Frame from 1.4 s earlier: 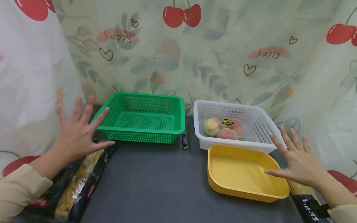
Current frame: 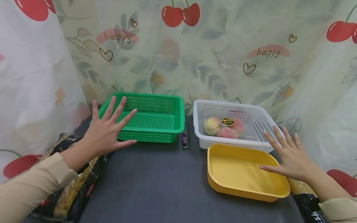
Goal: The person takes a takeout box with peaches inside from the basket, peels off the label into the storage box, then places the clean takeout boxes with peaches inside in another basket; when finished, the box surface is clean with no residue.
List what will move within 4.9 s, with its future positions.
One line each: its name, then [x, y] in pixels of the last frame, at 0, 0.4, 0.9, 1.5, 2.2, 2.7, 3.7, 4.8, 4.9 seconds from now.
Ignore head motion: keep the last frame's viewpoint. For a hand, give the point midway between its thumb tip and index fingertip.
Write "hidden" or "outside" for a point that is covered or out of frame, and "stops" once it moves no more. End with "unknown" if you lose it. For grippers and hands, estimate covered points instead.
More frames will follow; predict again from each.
left hand: [138, 126] [147, 122] [157, 114] [171, 118] [188, 117] [206, 112] [217, 118] [217, 122] [216, 122]

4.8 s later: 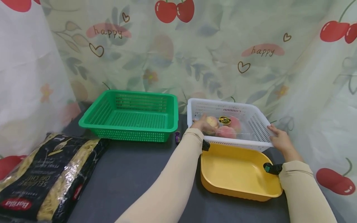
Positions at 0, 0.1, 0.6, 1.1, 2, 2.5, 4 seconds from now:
clear plastic takeout box of peaches: [224, 126] [224, 127] [225, 126] [226, 126] [225, 124] [225, 123] [227, 111]
black and gold sticker label: [224, 120] [224, 120] [225, 120] [227, 119] [225, 116] [224, 115] [226, 101]
left hand: [212, 121] [211, 121] [209, 120] [209, 119] [208, 116] [206, 113] [202, 103]

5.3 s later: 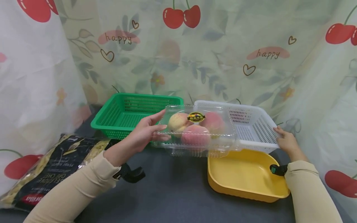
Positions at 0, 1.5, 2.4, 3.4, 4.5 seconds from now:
clear plastic takeout box of peaches: [196, 128] [174, 170] [177, 174] stops
black and gold sticker label: [196, 117] [174, 158] [177, 163] stops
left hand: [167, 117] [143, 158] [149, 161] stops
right hand: [273, 131] [273, 131] [272, 131] [257, 125] [208, 136]

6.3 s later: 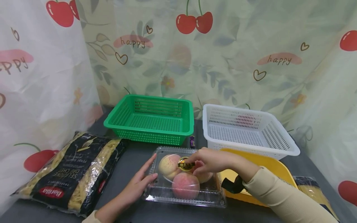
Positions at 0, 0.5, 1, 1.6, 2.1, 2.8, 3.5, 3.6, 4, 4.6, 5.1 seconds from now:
right hand: [189, 170] [185, 167] [182, 160] [182, 158] [183, 159] [185, 158] [187, 157] [187, 157] [187, 157] [189, 158] [191, 158]

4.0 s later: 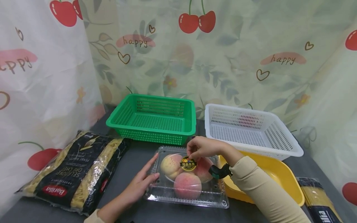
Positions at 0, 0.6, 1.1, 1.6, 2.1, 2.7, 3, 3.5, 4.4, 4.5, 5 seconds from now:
black and gold sticker label: [188, 164] [188, 164] [189, 164] [189, 163] [189, 163] [189, 163] [189, 163] [189, 162] [207, 156] [211, 157] [223, 161]
right hand: [189, 157] [191, 158] [193, 158] [192, 157] [192, 156] [193, 159] [193, 158] [193, 157] [210, 152] [214, 152] [226, 157]

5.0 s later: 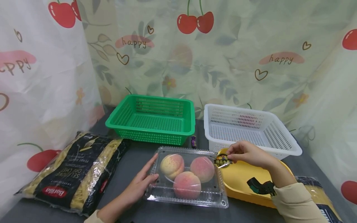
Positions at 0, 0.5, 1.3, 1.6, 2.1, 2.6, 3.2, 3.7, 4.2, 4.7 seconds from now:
black and gold sticker label: [223, 161] [237, 166] [251, 174] [254, 177] [259, 182] [260, 186] stops
right hand: [226, 156] [239, 160] [253, 168] [256, 170] [259, 175] [261, 180] stops

